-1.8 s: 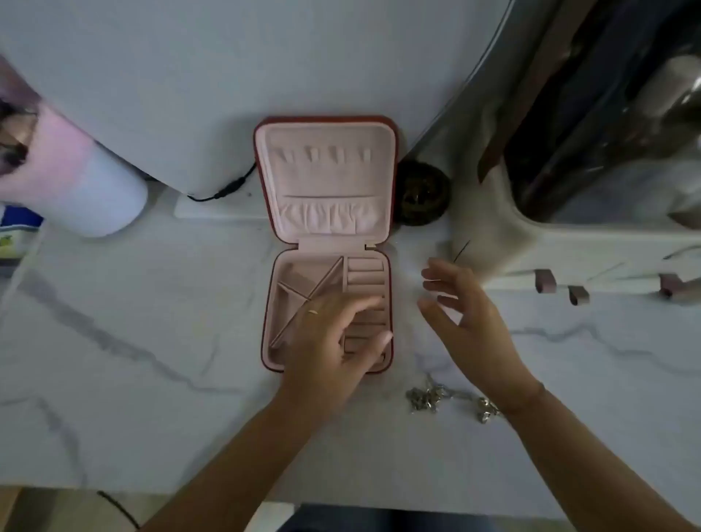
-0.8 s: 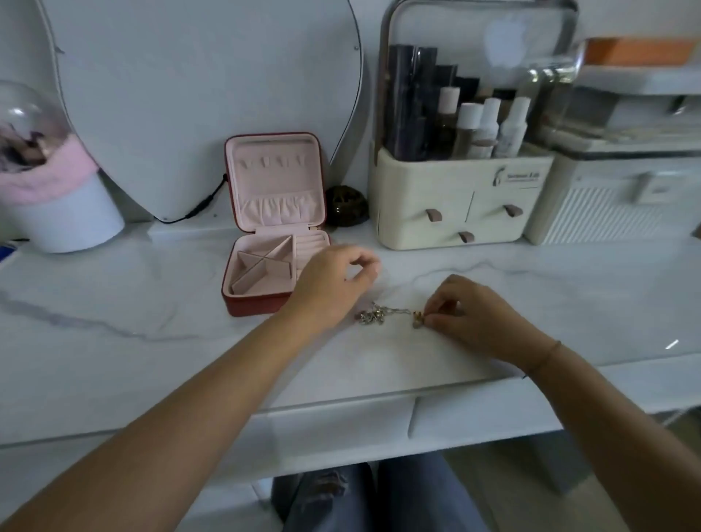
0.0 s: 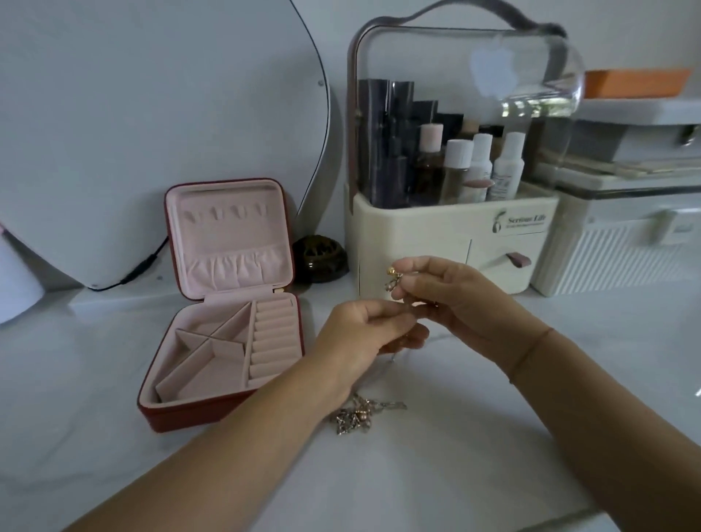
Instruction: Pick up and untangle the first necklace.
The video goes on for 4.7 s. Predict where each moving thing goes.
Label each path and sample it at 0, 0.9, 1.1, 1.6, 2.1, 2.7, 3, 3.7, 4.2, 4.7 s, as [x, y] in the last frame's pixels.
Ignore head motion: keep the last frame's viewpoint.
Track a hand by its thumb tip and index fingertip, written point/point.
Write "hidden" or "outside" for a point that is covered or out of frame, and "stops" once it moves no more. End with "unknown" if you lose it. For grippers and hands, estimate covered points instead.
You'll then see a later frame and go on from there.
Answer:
thin chain necklace with gold bead pendant: [403, 298] [420, 299] [419, 298] [425, 304] [422, 303] [425, 313] [432, 305] [410, 298] [424, 285] [420, 281]
left hand: [413, 312]/[420, 314] [383, 303]/[395, 317] [374, 287]/[369, 304] [410, 316]/[398, 315] [395, 312]/[400, 309] [424, 335]/[402, 326] [423, 339]/[427, 336] [376, 281]/[380, 298] [378, 282]/[379, 293] [375, 288]/[383, 287]
right hand: [402, 281]/[392, 269] [426, 277]/[409, 266] [428, 276]/[414, 263] [421, 273]/[408, 256] [426, 277]/[415, 267] [420, 278]/[409, 270] [435, 258]/[431, 248] [423, 284]/[420, 280] [455, 253]/[453, 246] [466, 246]/[457, 241]

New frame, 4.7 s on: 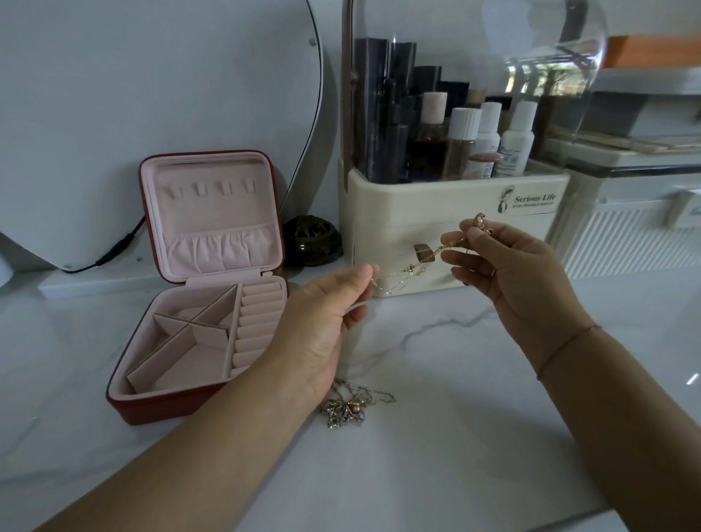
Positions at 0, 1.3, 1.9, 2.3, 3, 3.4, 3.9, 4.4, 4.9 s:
thin chain necklace with gold bead pendant: [419, 264] [417, 278] [411, 279] [421, 272] [420, 282] [424, 288] [418, 299] [408, 305] [394, 311]
left hand: [371, 271]/[379, 270] [403, 296]/[405, 290] [377, 271]/[384, 276] [350, 257]/[354, 271] [391, 286]/[399, 284] [412, 297]/[415, 290] [421, 290]/[425, 283] [407, 288]/[412, 284] [393, 279]/[402, 290]
right hand: [469, 227]/[460, 221] [443, 233]/[434, 232] [434, 244]/[424, 253] [438, 242]/[430, 247] [441, 234]/[428, 231] [438, 240]/[426, 235] [426, 260]/[417, 254] [418, 258]/[410, 258] [408, 279]/[401, 273]

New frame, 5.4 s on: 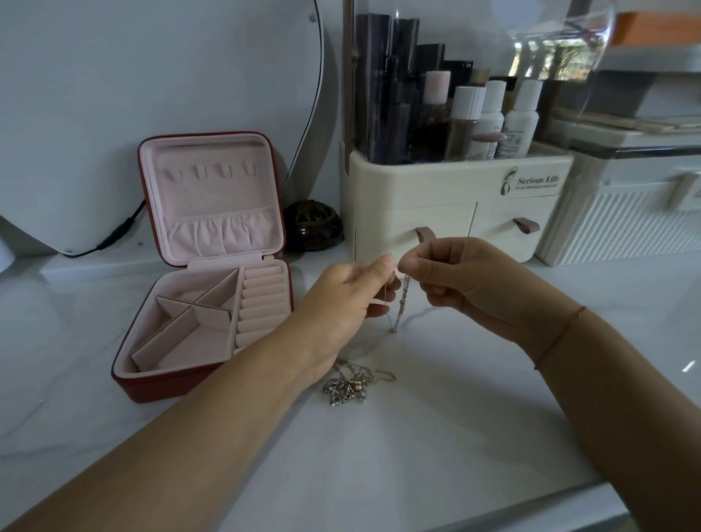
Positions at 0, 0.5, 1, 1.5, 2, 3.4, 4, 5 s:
thin chain necklace with gold bead pendant: [403, 292] [406, 268] [411, 269] [404, 289] [394, 294] [377, 294] [375, 300] [391, 308]
left hand: [391, 254]/[400, 283] [358, 228]/[361, 255] [402, 261]/[399, 252] [402, 260]/[408, 255] [396, 261]/[396, 257] [388, 256]/[396, 267] [404, 271]/[408, 269] [403, 282]/[413, 292]
right hand: [405, 270]/[399, 275] [435, 249]/[419, 247] [423, 242]/[413, 228] [414, 252]/[407, 243] [398, 273]/[394, 266] [406, 266]/[412, 269] [409, 269]/[408, 270] [403, 279]/[398, 289]

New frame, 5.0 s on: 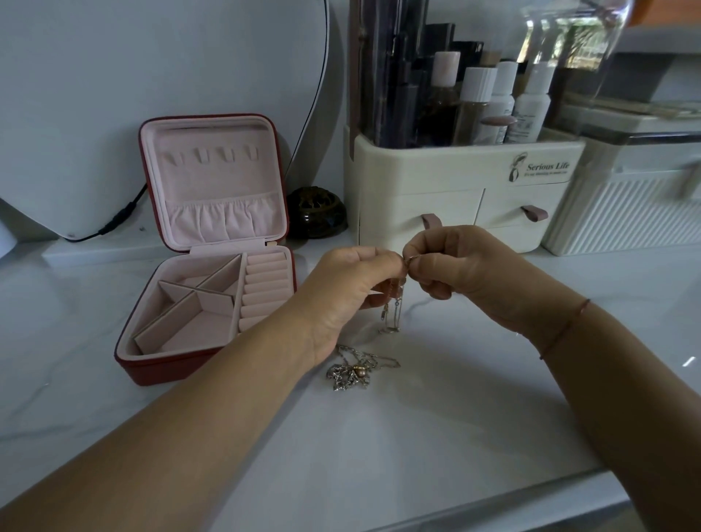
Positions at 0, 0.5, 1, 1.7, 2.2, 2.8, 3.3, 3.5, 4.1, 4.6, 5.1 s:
thin chain necklace with gold bead pendant: [395, 294] [395, 293] [394, 293] [402, 291] [397, 289] [398, 291] [406, 294] [400, 290] [397, 293] [406, 264] [408, 273]
left hand: [408, 268]/[418, 277] [400, 257]/[407, 256] [403, 258]/[405, 256] [405, 257]/[412, 260] [402, 252]/[405, 255] [402, 254]/[405, 261] [412, 263]/[410, 258] [408, 257]/[410, 257] [397, 254]/[407, 265] [386, 242]/[390, 239] [409, 248]/[400, 244]
right hand: [408, 265]/[403, 275] [407, 261]/[405, 266] [406, 257]/[406, 263] [410, 257]/[413, 259] [410, 258]/[404, 259] [409, 260]/[407, 264] [411, 258]/[410, 259] [410, 259]/[411, 259] [405, 260]/[405, 265] [419, 233]/[420, 247] [414, 249]/[421, 257]

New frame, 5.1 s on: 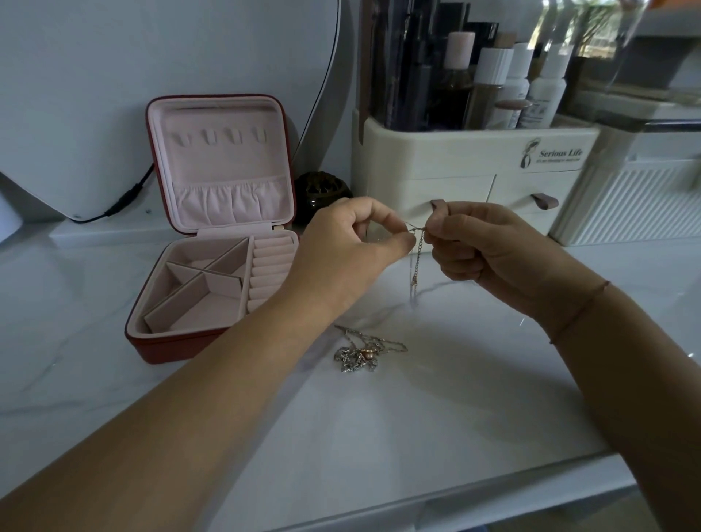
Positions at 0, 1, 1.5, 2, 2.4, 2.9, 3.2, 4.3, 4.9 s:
thin chain necklace with gold bead pendant: [417, 258] [417, 271] [408, 268] [408, 270] [411, 275] [403, 274] [412, 278] [439, 226] [430, 236]
left hand: [419, 232]/[411, 228] [430, 235]/[422, 231] [421, 228]/[419, 232] [410, 228]/[414, 238] [419, 234]/[423, 247] [406, 231]/[415, 242] [417, 236]/[418, 263] [378, 217]/[374, 239] [379, 208]/[378, 237]
right hand: [424, 233]/[432, 242] [424, 229]/[413, 228] [423, 233]/[413, 232] [414, 239]/[416, 244] [421, 249]/[423, 249] [406, 250]/[407, 254] [412, 248]/[415, 253] [474, 178]/[471, 181] [454, 197]/[445, 195]

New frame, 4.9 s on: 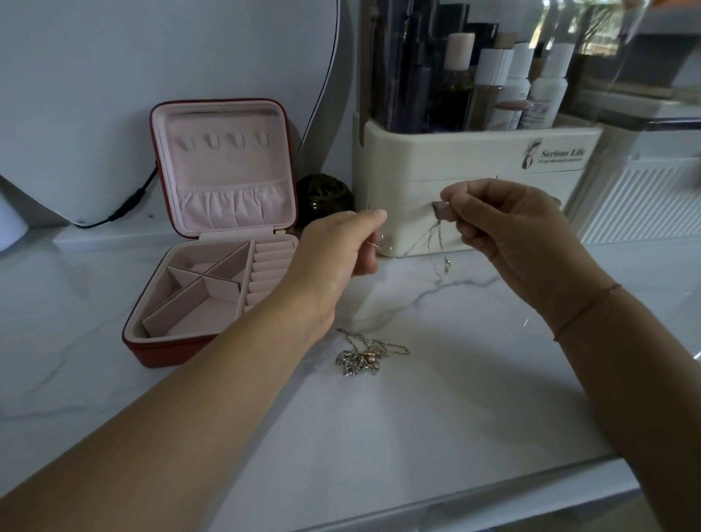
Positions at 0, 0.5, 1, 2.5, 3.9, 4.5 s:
thin chain necklace with gold bead pendant: [430, 238] [413, 281] [412, 279] stops
left hand: [380, 211]/[378, 240] [427, 247]/[428, 236] [414, 240]/[421, 237] [410, 242]/[413, 244] [411, 257]/[409, 259] [409, 249]/[409, 246]
right hand: [455, 199]/[446, 197] [430, 218]/[413, 221] [428, 228]/[415, 222] [413, 247]/[409, 247] [413, 261]/[416, 262] [413, 256]/[414, 267]

